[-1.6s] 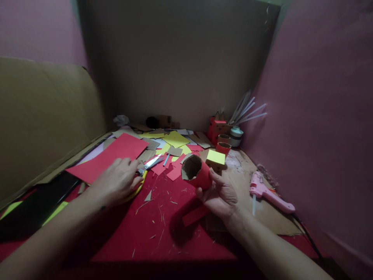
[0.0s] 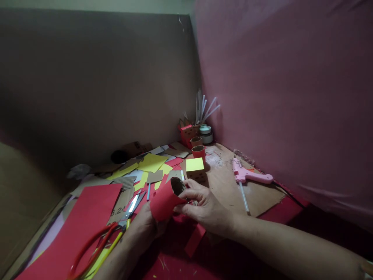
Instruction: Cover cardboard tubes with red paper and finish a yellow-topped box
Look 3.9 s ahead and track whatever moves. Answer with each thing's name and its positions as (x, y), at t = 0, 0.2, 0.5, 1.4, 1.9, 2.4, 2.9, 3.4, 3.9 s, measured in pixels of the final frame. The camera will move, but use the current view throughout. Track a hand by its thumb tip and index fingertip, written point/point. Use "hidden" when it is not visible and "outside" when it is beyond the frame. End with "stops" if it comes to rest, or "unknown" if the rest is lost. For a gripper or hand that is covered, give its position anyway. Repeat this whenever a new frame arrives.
red paper-covered cardboard tube: (167, 199) (169, 195) (189, 145) (210, 165) stops
plain brown cardboard tube: (196, 142) (196, 142) (196, 142) (196, 142) (196, 142) (185, 159) (164, 195) (163, 203) (162, 203)
large red paper sheet: (79, 227) (79, 227) (79, 227) (79, 227) (79, 227) (79, 227) (89, 224) (95, 222) (85, 215)
right hand: (173, 210)/(170, 206) (177, 199)/(174, 199) (194, 144)/(195, 145) (215, 158)/(209, 158) (196, 139)/(196, 137) unknown

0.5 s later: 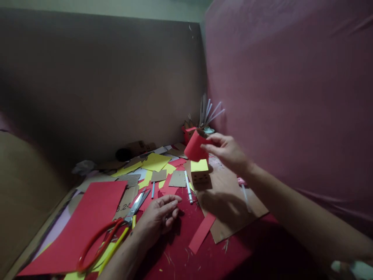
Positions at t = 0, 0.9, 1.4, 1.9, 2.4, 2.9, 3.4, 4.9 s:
red paper-covered cardboard tube: (196, 146) (214, 166) stops
plain brown cardboard tube: (200, 144) (200, 144) (200, 144) (190, 160) (171, 193) (169, 201) (169, 201) (169, 217)
large red paper sheet: (85, 224) (85, 224) (85, 224) (85, 224) (93, 221) (99, 219) (90, 211) hidden
right hand: (202, 145)/(202, 146) (219, 160)/(213, 160) (200, 141)/(200, 139) unknown

